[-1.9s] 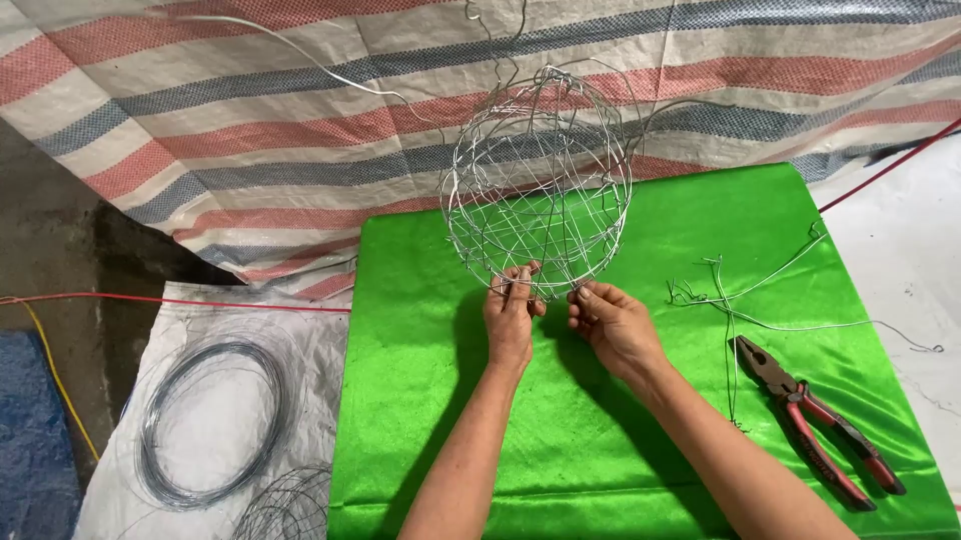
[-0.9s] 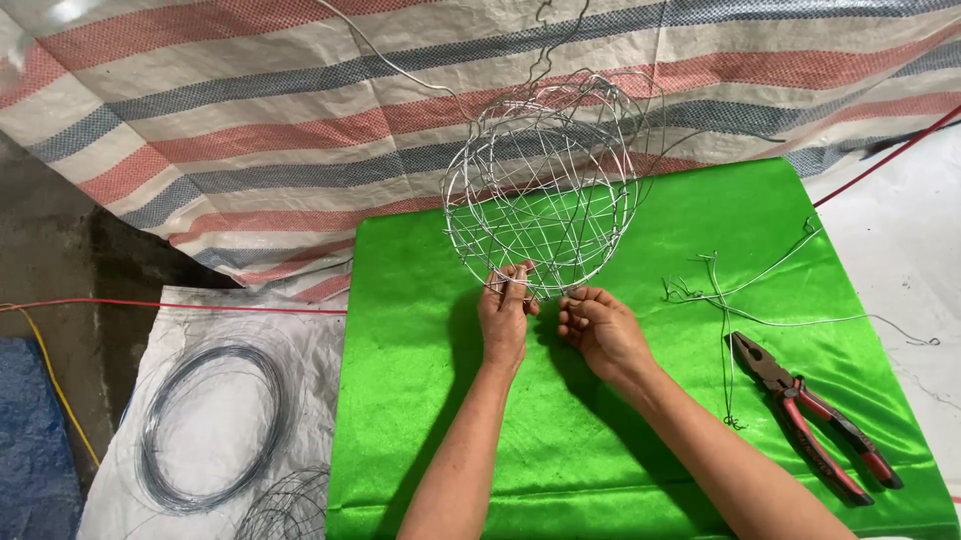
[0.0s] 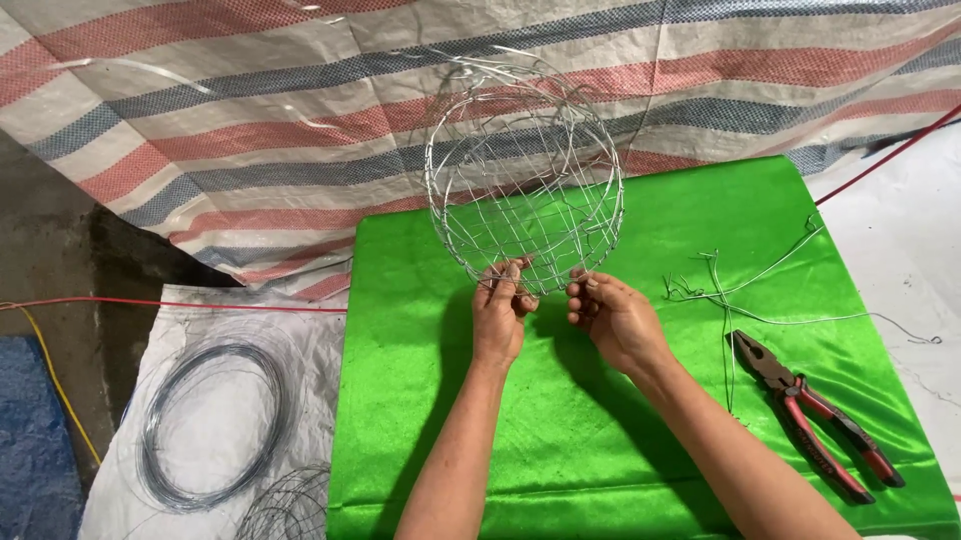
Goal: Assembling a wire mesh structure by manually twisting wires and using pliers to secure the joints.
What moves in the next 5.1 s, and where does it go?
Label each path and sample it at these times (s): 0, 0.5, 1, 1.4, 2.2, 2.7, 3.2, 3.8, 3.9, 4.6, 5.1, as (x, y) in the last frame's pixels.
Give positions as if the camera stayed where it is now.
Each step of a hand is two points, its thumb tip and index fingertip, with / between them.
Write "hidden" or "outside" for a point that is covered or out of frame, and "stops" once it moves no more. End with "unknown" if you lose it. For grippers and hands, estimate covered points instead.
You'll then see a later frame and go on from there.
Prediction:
wire mesh cage: (524, 180) (547, 184) (540, 182) (508, 179) (541, 173) (578, 183) (586, 176) (570, 173) (566, 174) (584, 200) (606, 223)
left hand: (513, 266)/(515, 266) (530, 275)/(529, 271) (531, 272)/(536, 268) (518, 273)/(521, 268) (529, 276)/(533, 274) (548, 284)/(546, 284) (549, 287)/(552, 287) (525, 271)/(572, 286) (522, 275)/(580, 297) (484, 351)/(473, 348) (507, 342)/(486, 353)
right hand: (590, 281)/(582, 276) (584, 294)/(583, 292) (589, 289)/(579, 289) (587, 283)/(579, 274) (591, 287)/(584, 268) (593, 285)/(595, 265) (600, 291)/(598, 270) (582, 279)/(589, 271) (572, 270)/(581, 262) (563, 281)/(574, 276) (555, 317)/(566, 310)

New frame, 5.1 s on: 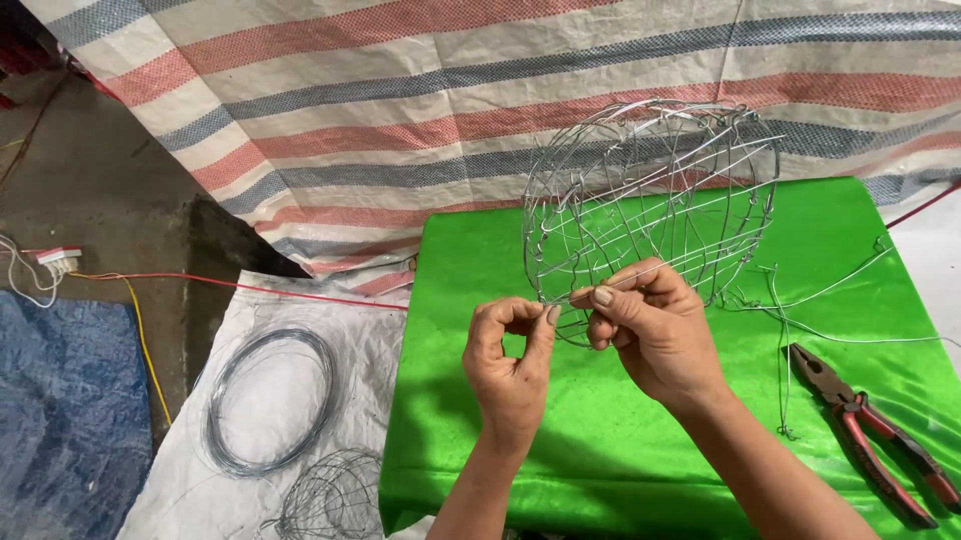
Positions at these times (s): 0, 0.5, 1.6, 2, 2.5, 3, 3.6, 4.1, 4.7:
wire mesh cage: (653, 207) (656, 218) (640, 265) (644, 264) (653, 261) (650, 264) (641, 269) (637, 277) (640, 279)
left hand: (555, 307)/(536, 315) (571, 319)/(562, 317) (602, 322)/(596, 322) (605, 321)/(605, 321) (617, 319)/(631, 319) (615, 326)/(632, 319) (609, 335)/(615, 330) (591, 353)/(595, 339) (602, 364)/(601, 356)
right hand: (600, 291)/(610, 286) (624, 292)/(631, 287) (625, 319)/(619, 315) (629, 319)/(624, 318) (646, 332)/(643, 327) (644, 331)/(643, 320) (629, 335)/(624, 330) (612, 353)/(610, 352) (618, 359)/(615, 356)

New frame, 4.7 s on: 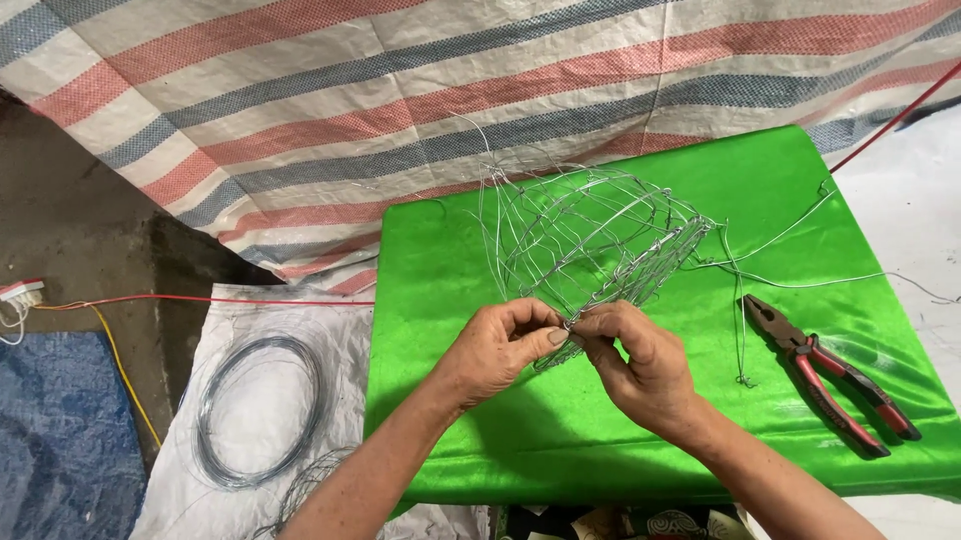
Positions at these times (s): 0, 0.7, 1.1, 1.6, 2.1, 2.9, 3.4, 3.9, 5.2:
red and black pliers: (820, 368) (820, 368) (817, 363) (846, 384) (710, 413) (725, 391) (750, 389) (776, 399) (701, 442)
left hand: (566, 337)/(565, 329) (563, 315)/(563, 293) (564, 318)/(565, 291) (560, 316)/(570, 291) (566, 317)/(575, 297) (595, 312)/(603, 289) (622, 312)/(628, 285) (644, 333)/(651, 300) (597, 311)/(611, 284)
right hand: (580, 330)/(576, 328) (664, 330)/(659, 325) (788, 394)/(832, 396) (839, 408)/(809, 384) (709, 440)/(679, 429) (723, 417)/(767, 432) (757, 424)/(808, 438) (795, 433)/(850, 456) (723, 479)/(659, 470)

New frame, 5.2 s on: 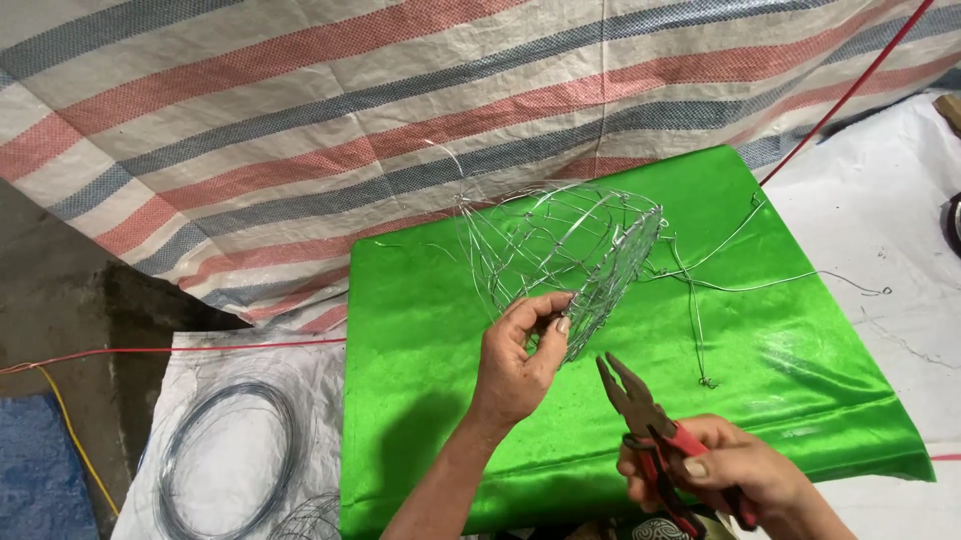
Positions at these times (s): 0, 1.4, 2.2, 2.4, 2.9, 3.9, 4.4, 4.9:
wire mesh cage: (563, 258) (551, 260) (541, 259) (539, 260) (542, 266) (551, 269) stops
left hand: (561, 323)/(571, 298) (554, 316)/(546, 314) (543, 324)/(533, 320) (544, 327)/(532, 321) (524, 318)/(524, 313) (530, 329)/(531, 323) (526, 342)/(533, 331) (511, 348)/(518, 337)
right hand: (690, 473)/(633, 473) (589, 307)/(580, 302) (558, 309)/(556, 309) (553, 312)/(554, 310) (547, 321)/(547, 319) (565, 308)/(525, 307) (563, 314)/(529, 314) (561, 314)/(532, 319)

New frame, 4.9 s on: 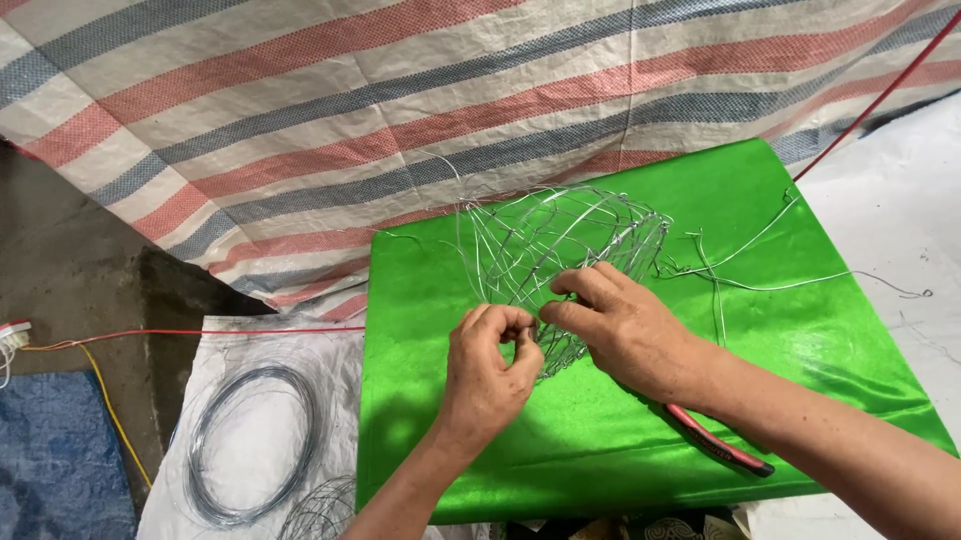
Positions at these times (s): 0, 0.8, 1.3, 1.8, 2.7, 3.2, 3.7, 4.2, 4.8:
wire mesh cage: (566, 261) (567, 250) (560, 258) (567, 256) (571, 251) (558, 246) (543, 249) (539, 251) (549, 248)
left hand: (524, 341)/(531, 330) (519, 309)/(527, 299) (524, 312)/(535, 298) (549, 314)/(542, 317) (563, 295)/(534, 302) (560, 295)/(534, 301) (556, 301)/(542, 314) (573, 305)/(552, 309) (583, 312)/(557, 313)
right hand: (575, 308)/(546, 312) (547, 308)/(552, 283) (542, 305)/(553, 296) (532, 303)/(553, 303) (567, 280)/(561, 287) (571, 290)/(551, 272) (598, 289)/(555, 269) (564, 292)/(599, 283) (587, 292)/(599, 296)

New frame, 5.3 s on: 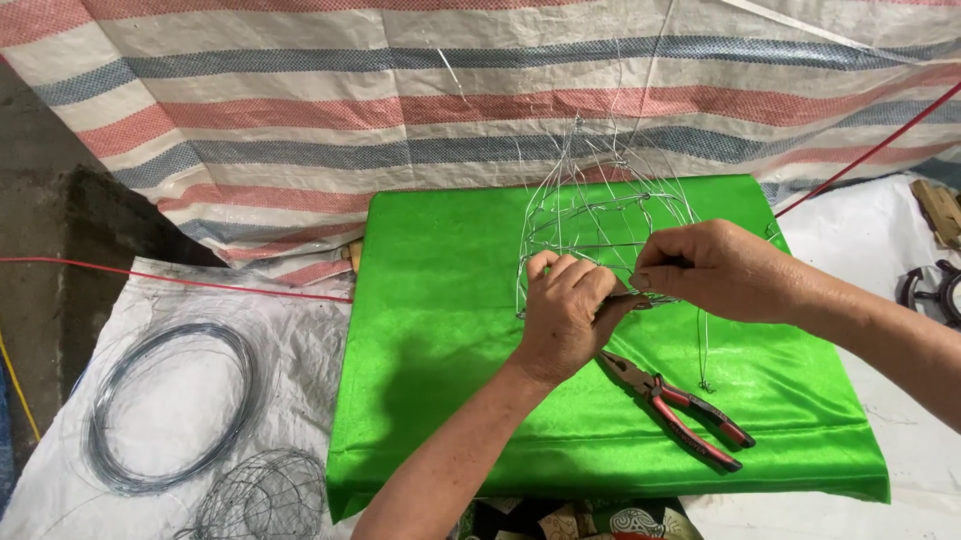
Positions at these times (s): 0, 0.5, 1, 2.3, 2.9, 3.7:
wire mesh cage: (605, 225) (612, 223) (612, 223) (614, 223) (614, 227) (588, 157)
left hand: (648, 302)/(604, 302) (652, 302)/(609, 304) (655, 303)/(613, 303) (640, 295)/(613, 296) (636, 290)/(610, 298) (608, 264)/(597, 276)
right hand: (639, 276)/(644, 289) (652, 287)/(639, 281) (650, 291)/(645, 282) (652, 289)/(623, 281) (654, 288)/(624, 286) (668, 437)/(680, 420)

